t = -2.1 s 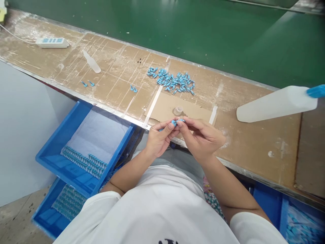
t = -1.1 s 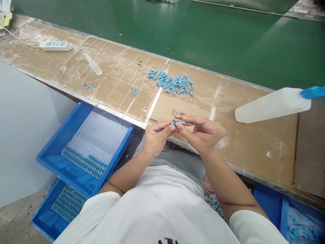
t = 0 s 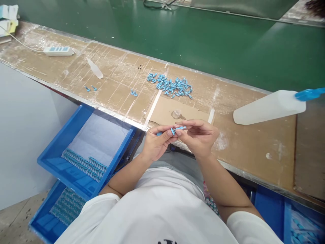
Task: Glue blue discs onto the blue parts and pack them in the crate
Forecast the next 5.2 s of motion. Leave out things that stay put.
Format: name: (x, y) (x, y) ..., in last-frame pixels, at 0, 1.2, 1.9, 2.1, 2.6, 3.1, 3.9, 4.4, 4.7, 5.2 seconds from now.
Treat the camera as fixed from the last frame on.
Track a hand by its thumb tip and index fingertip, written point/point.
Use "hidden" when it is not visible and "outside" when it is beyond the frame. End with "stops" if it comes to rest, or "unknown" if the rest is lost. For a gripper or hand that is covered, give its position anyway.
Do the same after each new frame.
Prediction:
blue plastic figure part: (180, 129) (135, 95) stops
small blue disc: (173, 131) hidden (137, 97) stops
small blue disc: hidden (118, 133) (122, 129) (128, 128) (148, 125) (153, 124) (153, 121) (155, 122) stops
blue plastic figure part: hidden hidden hidden hidden hidden hidden (190, 95) (201, 96) (192, 102) (180, 110)
small blue disc: hidden (117, 136) (121, 132) (128, 133) (137, 136) hidden hidden hidden hidden hidden
left hand: (172, 131)/(170, 127) (116, 125)/(120, 118) (118, 121)/(128, 114) (125, 120)/(136, 115) (139, 123)/(143, 119) (150, 125)/(153, 121) (152, 123)/(152, 118) (154, 125)/(154, 119) (156, 125)/(156, 120) (155, 125)/(155, 122)
right hand: (176, 132)/(182, 123) (137, 97)/(139, 90) (129, 128)/(124, 120) (133, 131)/(126, 126) (150, 127)/(153, 122) (155, 130)/(160, 127) (192, 99)/(190, 97) (201, 94)/(204, 92) (191, 104)/(193, 101) (181, 112)/(179, 110)

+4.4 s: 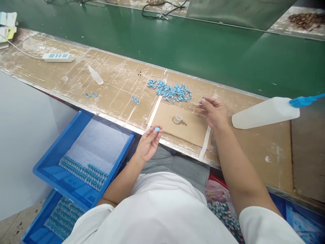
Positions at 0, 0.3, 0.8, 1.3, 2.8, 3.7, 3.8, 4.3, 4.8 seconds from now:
small blue disc: (157, 129) (159, 129) (158, 130) (158, 131) (169, 130) (168, 132) (168, 133) (171, 135) (172, 135)
blue plastic figure part: (201, 102) (193, 108) (182, 117) (181, 118) (175, 129) (174, 132) (175, 132) (178, 135) (179, 134)
left hand: (156, 132)/(156, 126) (158, 132)/(158, 127) (157, 132)/(157, 128) (157, 133)/(157, 129) (168, 130)/(170, 127) (168, 134)/(168, 129) (169, 135)/(169, 129) (173, 139)/(171, 131) (173, 138)/(171, 131)
right hand: (201, 101)/(203, 99) (192, 110)/(194, 108) (182, 119)/(180, 117) (182, 120)/(180, 119) (176, 133)/(179, 127) (172, 136)/(175, 130) (173, 137)/(177, 131) (176, 139)/(182, 134) (176, 137)/(182, 132)

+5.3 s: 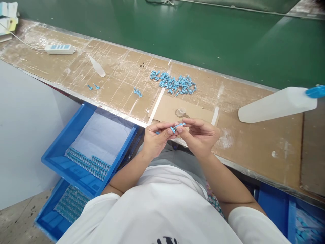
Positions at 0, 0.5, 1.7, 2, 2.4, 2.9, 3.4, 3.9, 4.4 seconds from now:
small blue disc: (173, 130) (175, 137) (176, 141) (176, 138) (172, 135) (164, 115) (151, 104) (143, 98) (143, 98)
blue plastic figure part: (179, 126) (182, 132) (183, 134) (183, 131) (180, 129) (170, 109) (144, 96) stops
small blue disc: (158, 133) (160, 136) (158, 140) (158, 140) (158, 138) (140, 139) (129, 139) (128, 137) (140, 142)
left hand: (173, 130)/(171, 125) (175, 137)/(173, 133) (176, 141)/(173, 135) (176, 141)/(172, 135) (174, 136)/(171, 135) (150, 126)/(158, 127) (125, 128)/(133, 122) (123, 126)/(133, 120) (138, 128)/(146, 126)
right hand: (177, 130)/(183, 121) (177, 135)/(182, 126) (180, 139)/(184, 129) (180, 135)/(183, 126) (176, 134)/(183, 118) (166, 112)/(170, 103) (144, 97)/(146, 89) (138, 123)/(137, 117) (142, 143)/(142, 141)

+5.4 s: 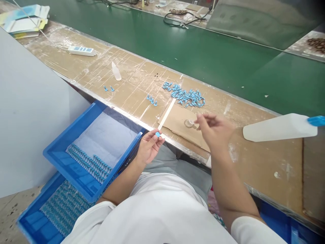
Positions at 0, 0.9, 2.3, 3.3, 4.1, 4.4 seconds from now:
small blue disc: (157, 134) (160, 132) (163, 131) (162, 131) (185, 131) (187, 132)
blue plastic figure part: hidden (195, 105) (196, 120) (193, 121) (200, 128) (196, 131)
left hand: (157, 137)/(156, 131) (159, 133)/(159, 129) (163, 132)/(162, 128) (161, 132)/(161, 128) (185, 132)/(184, 127) (188, 135)/(186, 130)
right hand: (198, 115)/(198, 116) (193, 107)/(193, 104) (197, 121)/(197, 119) (195, 122)/(194, 120) (200, 132)/(205, 126) (197, 135)/(201, 129)

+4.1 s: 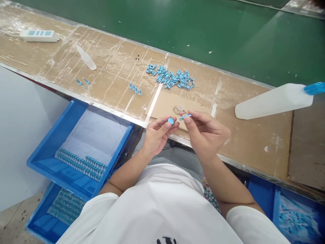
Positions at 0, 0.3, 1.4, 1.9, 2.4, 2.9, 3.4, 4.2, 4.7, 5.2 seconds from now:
small blue disc: (171, 121) (172, 123) (173, 125) (173, 127) (177, 128) (182, 131) (186, 130) (188, 142) (186, 144) (181, 132)
blue plastic figure part: (184, 117) (181, 121) (181, 124) (180, 124) (184, 127) (191, 130) (194, 128) (197, 135) (196, 139) (190, 126)
left hand: (170, 123)/(170, 117) (172, 126)/(171, 120) (175, 128)/(172, 122) (176, 132)/(170, 124) (179, 134)/(174, 125) (184, 137)/(180, 127) (187, 136)/(182, 126) (188, 142)/(179, 137) (187, 145)/(176, 139) (183, 131)/(174, 127)
right hand: (185, 122)/(190, 113) (182, 125)/(186, 118) (180, 128)/(184, 122) (178, 129)/(181, 122) (181, 132)/(187, 125) (182, 135)/(193, 124) (189, 133)/(195, 126) (190, 139)/(194, 122) (190, 143)/(193, 132) (183, 130)/(191, 117)

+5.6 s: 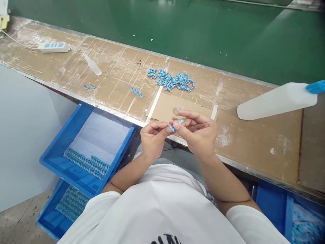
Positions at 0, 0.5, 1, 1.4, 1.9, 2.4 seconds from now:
small blue disc: (172, 128) (165, 134) (159, 136) (153, 136) (145, 125) hidden
blue plastic figure part: (179, 123) (172, 128) (167, 131) (162, 133) (151, 121) (145, 98)
left hand: (173, 129)/(165, 126) (165, 136)/(157, 133) (161, 143)/(154, 135) (158, 142)/(150, 140) (149, 135)/(142, 128) (126, 123)/(124, 121)
right hand: (174, 125)/(179, 113) (166, 132)/(169, 119) (162, 138)/(175, 125) (157, 137)/(167, 123) (148, 125)/(153, 118) (143, 101)/(143, 98)

